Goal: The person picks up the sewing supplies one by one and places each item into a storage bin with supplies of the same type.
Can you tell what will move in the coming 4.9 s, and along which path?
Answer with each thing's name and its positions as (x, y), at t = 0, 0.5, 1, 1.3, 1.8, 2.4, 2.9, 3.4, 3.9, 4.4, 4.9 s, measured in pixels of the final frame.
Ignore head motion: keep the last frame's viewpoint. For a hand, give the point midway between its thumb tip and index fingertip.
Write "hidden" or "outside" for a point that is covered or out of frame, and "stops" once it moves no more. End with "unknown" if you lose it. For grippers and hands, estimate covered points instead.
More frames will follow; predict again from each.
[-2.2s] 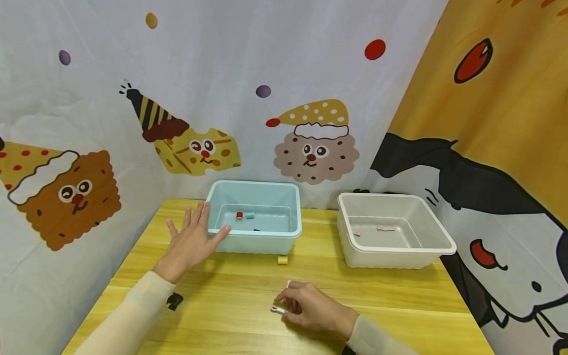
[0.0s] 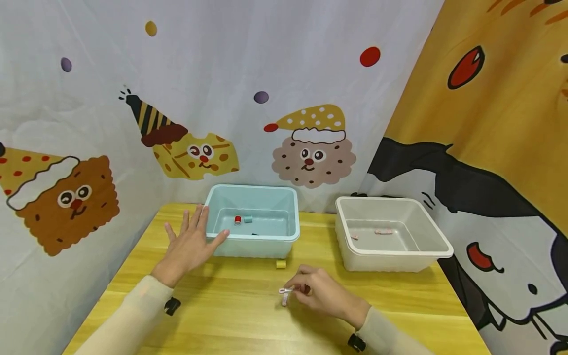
small pink seam ripper: (288, 291) (303, 266) (316, 248) (325, 238) (341, 221) (355, 207) (362, 203) (362, 202) (354, 230) stops
right hand: (291, 293) (305, 269) (320, 251) (327, 240) (344, 224) (359, 209) (365, 205) (365, 203) (368, 197) (366, 199) (363, 207)

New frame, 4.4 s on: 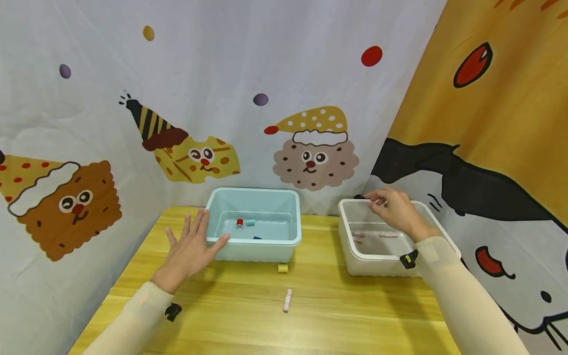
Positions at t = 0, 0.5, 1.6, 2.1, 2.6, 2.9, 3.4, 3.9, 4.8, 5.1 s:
right hand: (370, 202) (367, 210) (352, 236) (341, 248) (325, 259) (316, 267) (302, 281) (291, 292) (283, 307) (285, 307)

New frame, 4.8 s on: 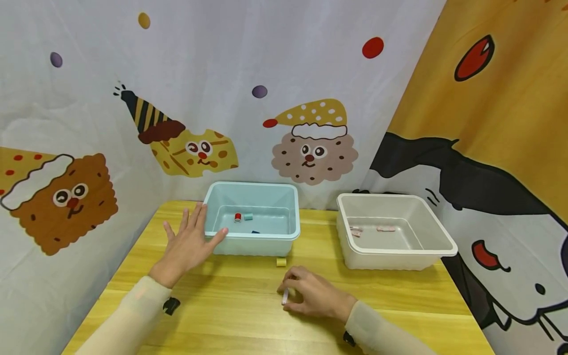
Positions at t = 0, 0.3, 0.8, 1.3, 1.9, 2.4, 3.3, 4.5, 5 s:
small pink seam ripper: (286, 295) (286, 295) (290, 290) (297, 277) (307, 264) (316, 253) (330, 234) (343, 220) (348, 216)
right hand: (282, 301) (284, 301) (288, 295) (297, 282) (307, 268) (315, 257) (329, 238) (343, 221) (349, 218)

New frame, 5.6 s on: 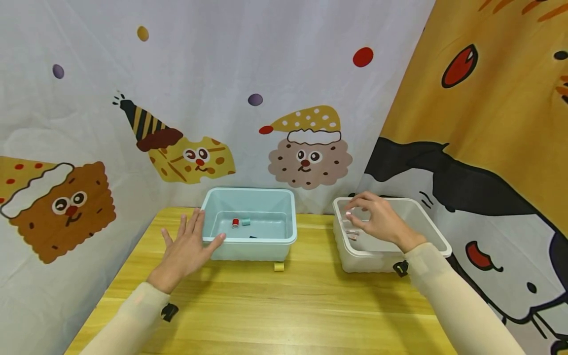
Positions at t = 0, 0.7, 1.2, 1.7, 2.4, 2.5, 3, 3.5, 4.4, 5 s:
small pink seam ripper: (349, 212) (357, 207) (363, 205) (368, 205) (374, 205) (375, 205) (360, 234) stops
right hand: (350, 215) (358, 210) (363, 207) (367, 206) (372, 206) (373, 206) (373, 207) (367, 207) (357, 213) (349, 219)

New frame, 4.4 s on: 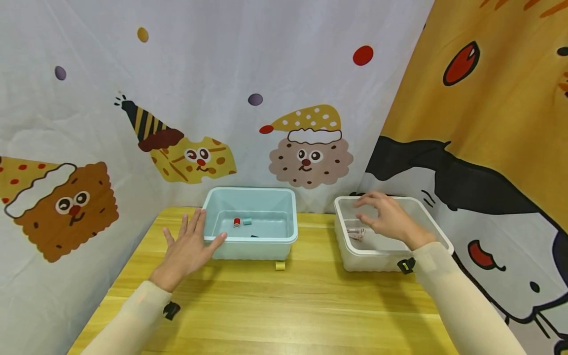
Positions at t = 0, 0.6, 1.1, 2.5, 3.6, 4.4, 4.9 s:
right hand: (358, 212) (349, 218) (341, 224) (306, 253) (286, 268) (281, 274) (277, 272)

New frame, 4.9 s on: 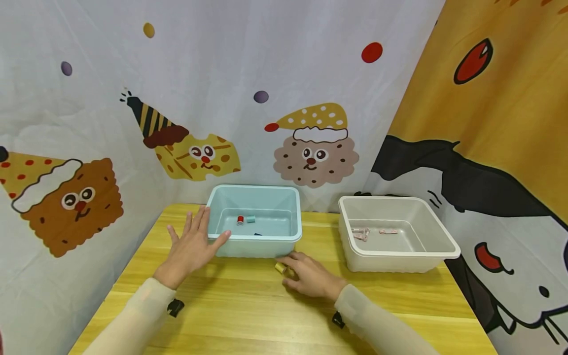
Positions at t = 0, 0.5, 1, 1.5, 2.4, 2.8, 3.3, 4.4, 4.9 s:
yellow thread spool: (280, 267) (280, 272) (279, 276) (282, 277) (278, 267) (274, 261) (270, 248) (266, 215) (263, 203)
right hand: (280, 271) (280, 273) (278, 278) (281, 280) (278, 271) (274, 265) (270, 251) (265, 219) (261, 206)

